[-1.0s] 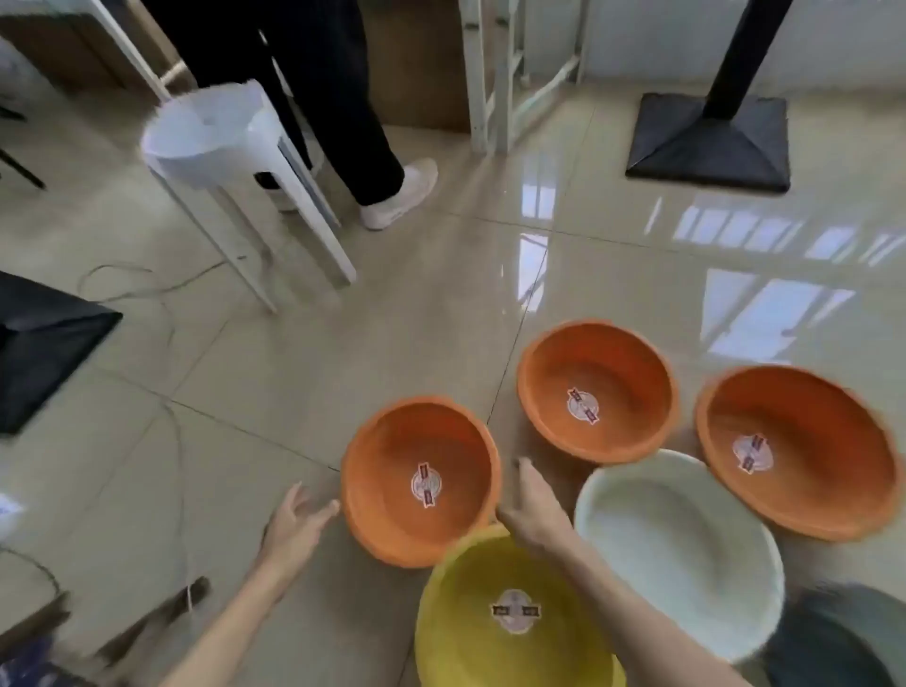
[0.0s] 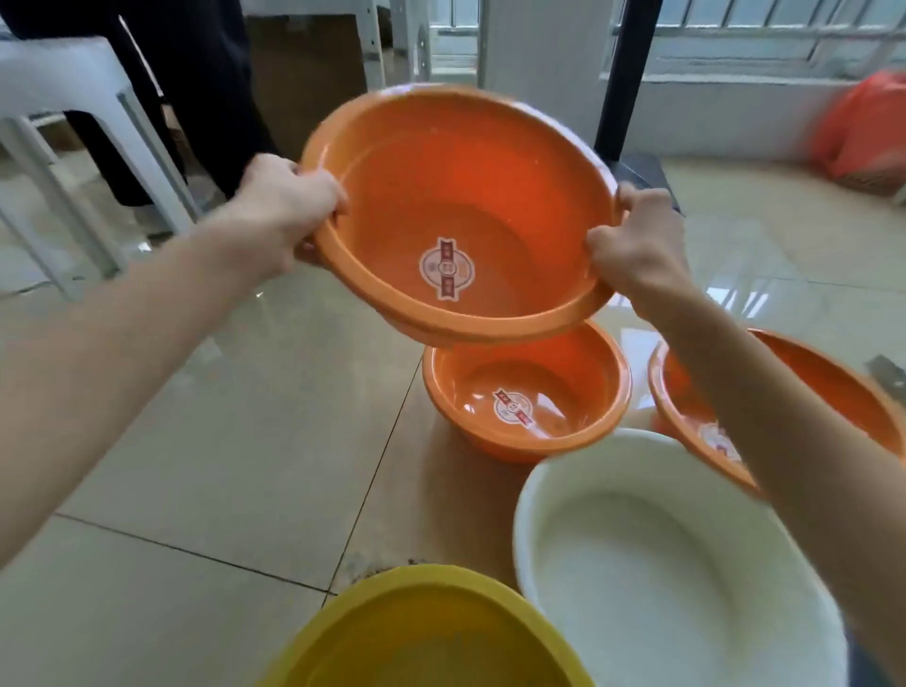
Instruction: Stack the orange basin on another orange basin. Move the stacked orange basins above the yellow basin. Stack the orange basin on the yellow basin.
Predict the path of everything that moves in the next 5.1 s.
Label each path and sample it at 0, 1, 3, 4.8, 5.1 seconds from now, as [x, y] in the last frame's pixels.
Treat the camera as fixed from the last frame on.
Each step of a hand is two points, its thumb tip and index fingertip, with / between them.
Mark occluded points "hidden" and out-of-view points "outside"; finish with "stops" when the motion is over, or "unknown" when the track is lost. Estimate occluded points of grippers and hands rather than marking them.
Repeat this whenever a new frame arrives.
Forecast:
orange plastic basin: [462, 215] [547, 273] hidden [604, 452] [683, 564]
orange plastic basin: [527, 390] [522, 346] hidden hidden hidden
left hand: [349, 225]/[344, 214] [442, 256]/[443, 230] unknown
right hand: [608, 239]/[594, 223] [670, 288]/[658, 283] unknown

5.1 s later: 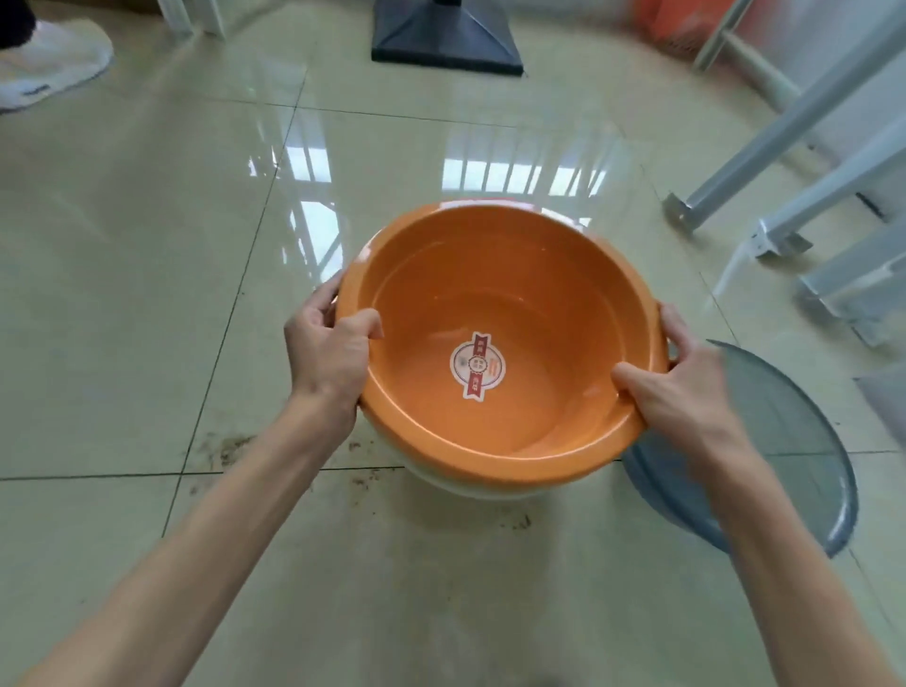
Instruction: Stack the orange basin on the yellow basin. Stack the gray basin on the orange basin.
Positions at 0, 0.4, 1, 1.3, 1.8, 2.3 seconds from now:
orange plastic basin: [500, 344] [475, 378] [453, 376] [457, 372] [453, 408] [406, 358]
translucent gray basin: [757, 450] [757, 450] [734, 450] [770, 351] [489, 327] [407, 349]
left hand: [377, 329]/[376, 271] [361, 354]/[358, 303] [358, 367]/[353, 299] [357, 369]/[358, 312] [303, 322]/[339, 332] [303, 341]/[284, 302]
right hand: [618, 370]/[618, 302] [572, 399]/[596, 353] [817, 518]/[816, 508] [846, 423]/[849, 399] [595, 322]/[586, 297] [527, 302]/[530, 271]

